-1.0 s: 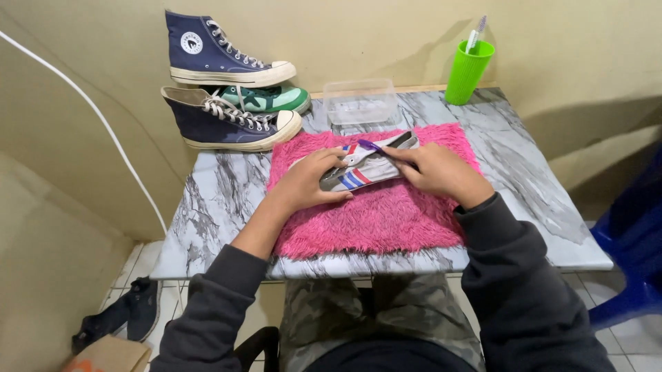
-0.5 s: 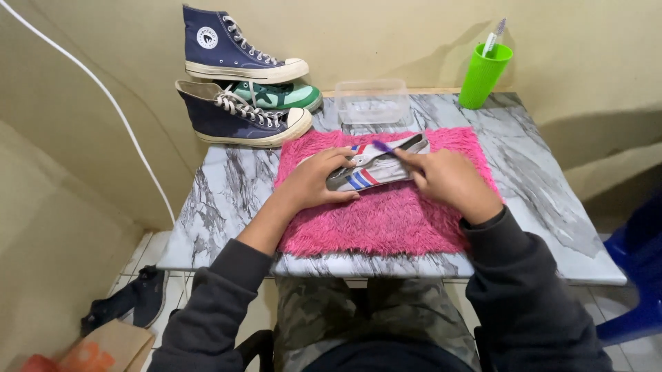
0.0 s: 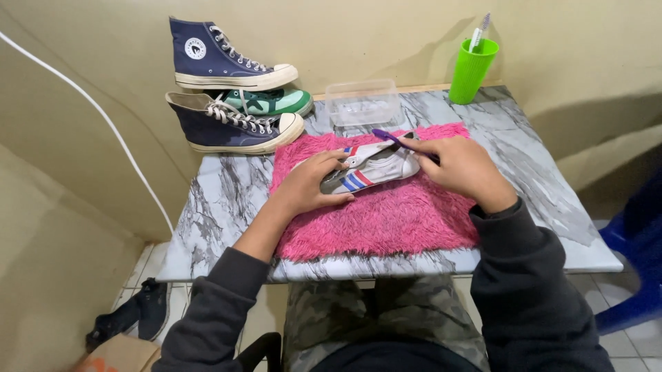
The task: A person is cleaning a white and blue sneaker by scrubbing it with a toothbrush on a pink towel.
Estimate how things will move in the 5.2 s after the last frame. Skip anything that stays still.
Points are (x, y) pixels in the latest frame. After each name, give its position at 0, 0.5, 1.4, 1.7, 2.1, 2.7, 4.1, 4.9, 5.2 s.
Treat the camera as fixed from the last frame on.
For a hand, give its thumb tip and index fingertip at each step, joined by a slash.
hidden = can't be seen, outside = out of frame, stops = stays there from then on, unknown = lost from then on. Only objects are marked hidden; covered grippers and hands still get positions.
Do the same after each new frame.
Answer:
purple toothbrush: (407, 146) (400, 156) (396, 149) (397, 153) (387, 157) (388, 157) (375, 160) (387, 133) (413, 112)
left hand: (349, 199)/(344, 171) (351, 202)/(350, 162) (355, 201)/(354, 159) (354, 200)/(354, 158) (354, 199)/(354, 162) (353, 199)/(355, 167) (347, 202)/(335, 146) stops
right hand: (418, 161)/(401, 144) (404, 170)/(388, 152) (401, 155)/(388, 149) (396, 160)/(385, 153) (391, 165)/(374, 156) (393, 167)/(379, 157) (384, 171)/(366, 157) (395, 148)/(377, 134) (417, 122)/(426, 131)

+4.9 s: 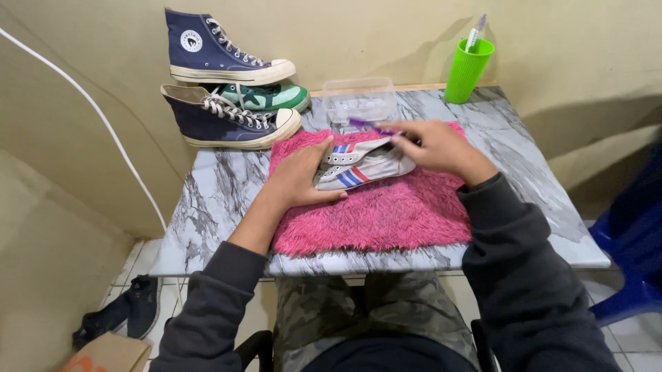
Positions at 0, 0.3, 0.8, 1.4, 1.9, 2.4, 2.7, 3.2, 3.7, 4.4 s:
white sneaker with red and blue stripes: (356, 166) (356, 165) (360, 166) (359, 142) (349, 133) (341, 128) (327, 120) (358, 151) (342, 145) (361, 160)
purple toothbrush: (385, 129) (410, 109) (410, 114) (428, 90) (448, 83) (427, 84) (373, 111) (417, 90) (429, 98) (423, 114)
left hand: (344, 199)/(333, 139) (343, 199)/(335, 137) (342, 196)/(344, 138) (344, 172)/(345, 130) (336, 150)/(309, 107) (323, 145)/(311, 142) (346, 155)/(341, 139) (321, 138)/(314, 117) (287, 130)/(286, 129) (334, 166)/(313, 152)
right hand: (393, 143)/(375, 129) (414, 119)/(422, 128) (400, 149)/(422, 143) (418, 143)/(431, 120) (402, 148)/(432, 117) (376, 153)/(407, 124) (351, 164)/(373, 146) (398, 137)/(416, 121) (403, 124)/(420, 118) (415, 152)/(425, 140)

